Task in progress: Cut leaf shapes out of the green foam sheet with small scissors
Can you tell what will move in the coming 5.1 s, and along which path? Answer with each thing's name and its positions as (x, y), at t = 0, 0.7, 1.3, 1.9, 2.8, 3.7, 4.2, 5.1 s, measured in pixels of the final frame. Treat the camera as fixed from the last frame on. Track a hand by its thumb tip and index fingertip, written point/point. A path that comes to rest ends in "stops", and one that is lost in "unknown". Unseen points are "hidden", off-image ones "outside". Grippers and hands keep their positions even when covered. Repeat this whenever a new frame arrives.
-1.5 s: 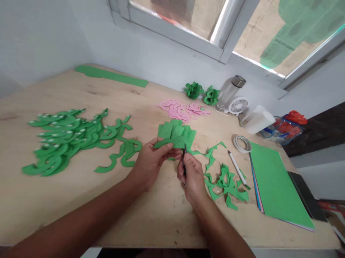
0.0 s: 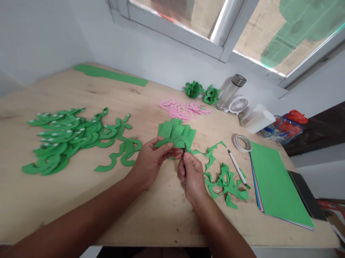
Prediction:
left hand: (177, 145)/(168, 144) (176, 144)/(168, 143) (179, 146)/(176, 156) (180, 148)/(176, 158) (178, 150)/(173, 159) (178, 147)/(173, 150) (181, 147)/(173, 154) (180, 150)/(173, 155)
right hand: (185, 150)/(177, 160) (183, 151)/(177, 162) (182, 153)/(174, 165) stops

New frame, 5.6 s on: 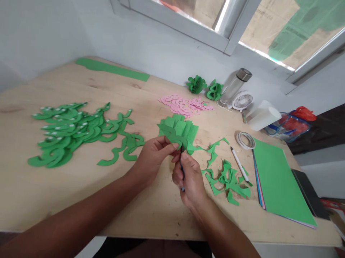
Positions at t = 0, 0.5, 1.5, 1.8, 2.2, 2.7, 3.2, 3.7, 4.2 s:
green foam leaf piece: (174, 135) (175, 135) (178, 135) (178, 135) (178, 135) (178, 135) (179, 135) stops

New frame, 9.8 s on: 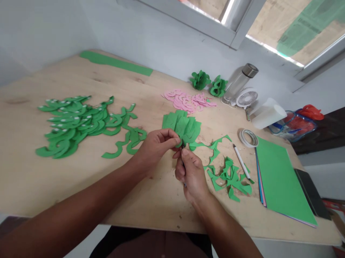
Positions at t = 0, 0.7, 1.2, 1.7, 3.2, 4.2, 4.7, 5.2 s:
small dark scissors: (182, 155) (182, 155) (182, 155) (182, 155) (211, 152) (217, 146) stops
green foam leaf piece: (187, 136) (188, 138) (188, 139) (188, 139) (191, 148) (195, 137) (197, 141) (193, 137)
left hand: (183, 142)/(178, 146) (183, 143)/(179, 148) (183, 143)/(179, 149) (184, 143)/(179, 149) (182, 147)/(184, 150) (178, 136)/(185, 140) (180, 139)/(186, 143) (185, 147)/(189, 134)
right hand: (183, 146)/(175, 159) (183, 146)/(176, 160) (183, 146)/(176, 159) (183, 146)/(176, 159) (219, 137)/(206, 144) (216, 137)/(209, 136) (208, 139)/(209, 147) (209, 139)/(210, 148)

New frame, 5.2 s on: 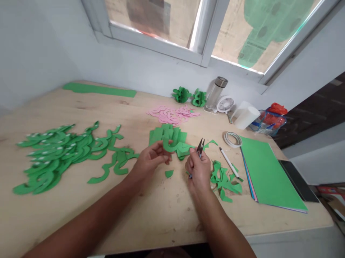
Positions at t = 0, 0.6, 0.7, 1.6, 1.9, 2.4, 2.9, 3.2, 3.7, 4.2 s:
small dark scissors: (199, 151) (185, 157) (181, 159) (186, 156) (188, 155) (176, 163) (171, 165) (170, 165) stops
green foam leaf piece: (176, 147) (168, 143) (169, 143) (176, 150) (177, 150) (167, 145) (165, 145) (164, 145) (165, 148) (164, 149)
left hand: (170, 157)/(172, 144) (168, 149)/(166, 154) (168, 149)/(163, 155) (172, 156)/(168, 159) (173, 156)/(170, 159) (165, 147)/(159, 151) (162, 150)/(157, 152) (162, 151)/(156, 153) (160, 153)/(154, 157) (160, 153)/(153, 156)
right hand: (189, 146)/(194, 154) (173, 155)/(177, 158) (169, 158)/(172, 160) (174, 154)/(179, 157) (176, 153)/(181, 157) (176, 151)/(168, 161) (170, 153)/(165, 168) (169, 154)/(163, 170) (166, 156)/(161, 172) (166, 156)/(160, 172)

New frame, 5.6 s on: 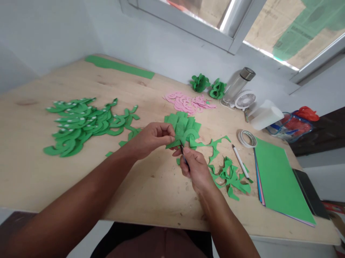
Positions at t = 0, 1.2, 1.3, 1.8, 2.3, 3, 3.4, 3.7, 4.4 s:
small dark scissors: (183, 153) (183, 150) (183, 150) (182, 149) (182, 149) (182, 148) (185, 146) stops
left hand: (178, 140)/(171, 142) (177, 141)/(171, 142) (178, 141)/(171, 142) (179, 142)/(170, 143) (177, 142)/(171, 143) (178, 142)/(171, 144) (180, 135)/(172, 138) (181, 134)/(175, 137) (183, 136)/(177, 137)

